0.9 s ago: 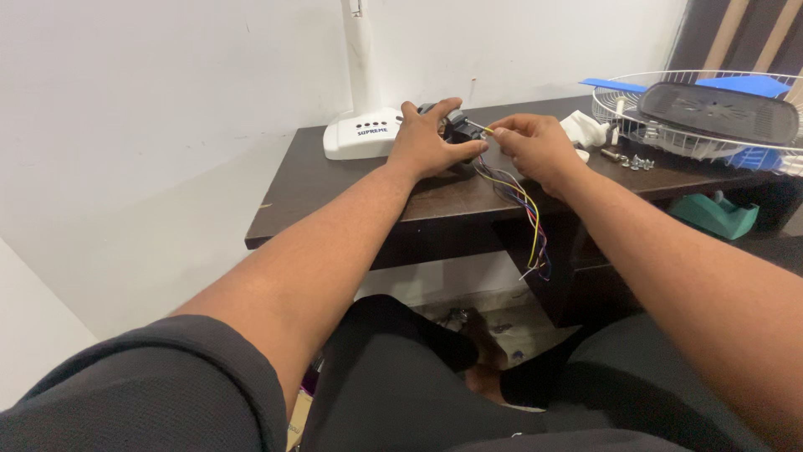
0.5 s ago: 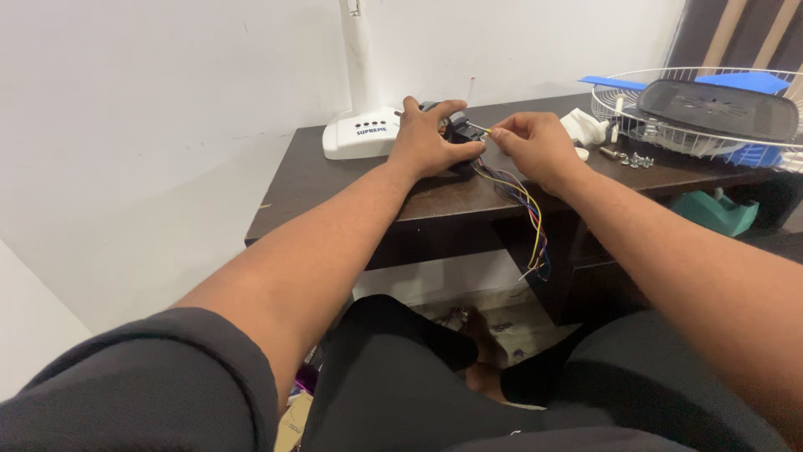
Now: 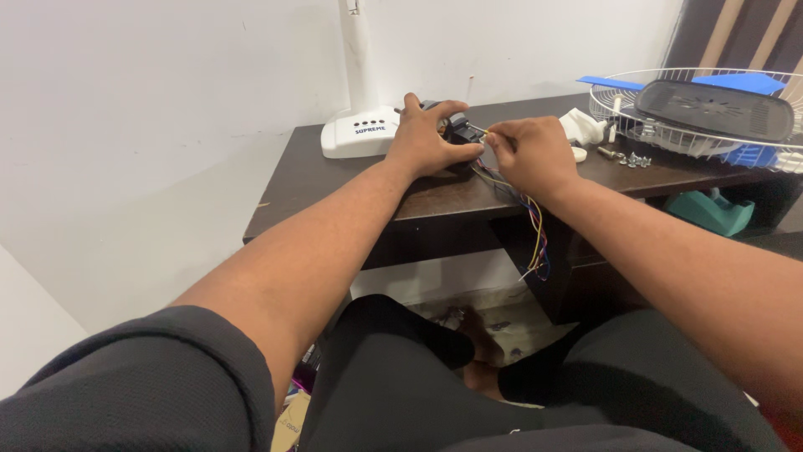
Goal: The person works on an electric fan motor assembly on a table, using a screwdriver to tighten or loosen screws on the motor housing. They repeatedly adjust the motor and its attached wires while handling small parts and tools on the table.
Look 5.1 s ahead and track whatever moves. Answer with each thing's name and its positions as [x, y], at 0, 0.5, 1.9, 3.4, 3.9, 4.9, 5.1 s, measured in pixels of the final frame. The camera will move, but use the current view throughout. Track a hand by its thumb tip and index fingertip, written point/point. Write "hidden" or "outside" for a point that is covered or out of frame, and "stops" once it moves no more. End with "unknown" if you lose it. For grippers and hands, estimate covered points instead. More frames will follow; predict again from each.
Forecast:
left hand: [476, 155]/[462, 107] [480, 156]/[462, 113] [476, 150]/[464, 111] [475, 140]/[460, 106] [476, 139]/[456, 101] [471, 138]/[437, 99] [471, 138]/[437, 99]
right hand: [489, 137]/[489, 130] [501, 125]/[490, 140] [496, 124]/[490, 134] [486, 138]/[493, 129] [493, 131]/[507, 133] [502, 111]/[502, 125] [500, 122]/[502, 125]

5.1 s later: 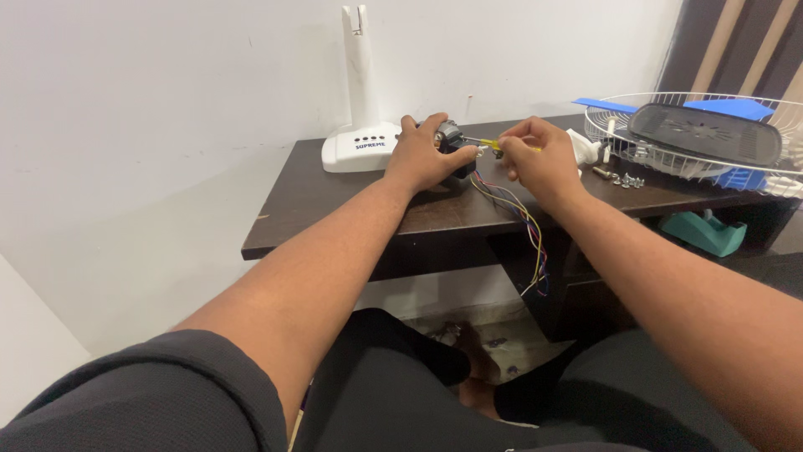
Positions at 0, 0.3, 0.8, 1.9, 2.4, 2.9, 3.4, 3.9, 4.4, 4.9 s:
yellow-handled screwdriver: [492, 144] [499, 145] [501, 144] hidden hidden [492, 175] [492, 175] [492, 175] hidden hidden
right hand: [503, 141]/[505, 143] [510, 136]/[502, 135] [512, 133]/[500, 135] [506, 154]/[496, 154] [487, 164]/[488, 164] [496, 143]/[495, 144] [469, 135]/[477, 145] [468, 134]/[477, 143] [474, 137]/[481, 144] [483, 134]/[479, 149]

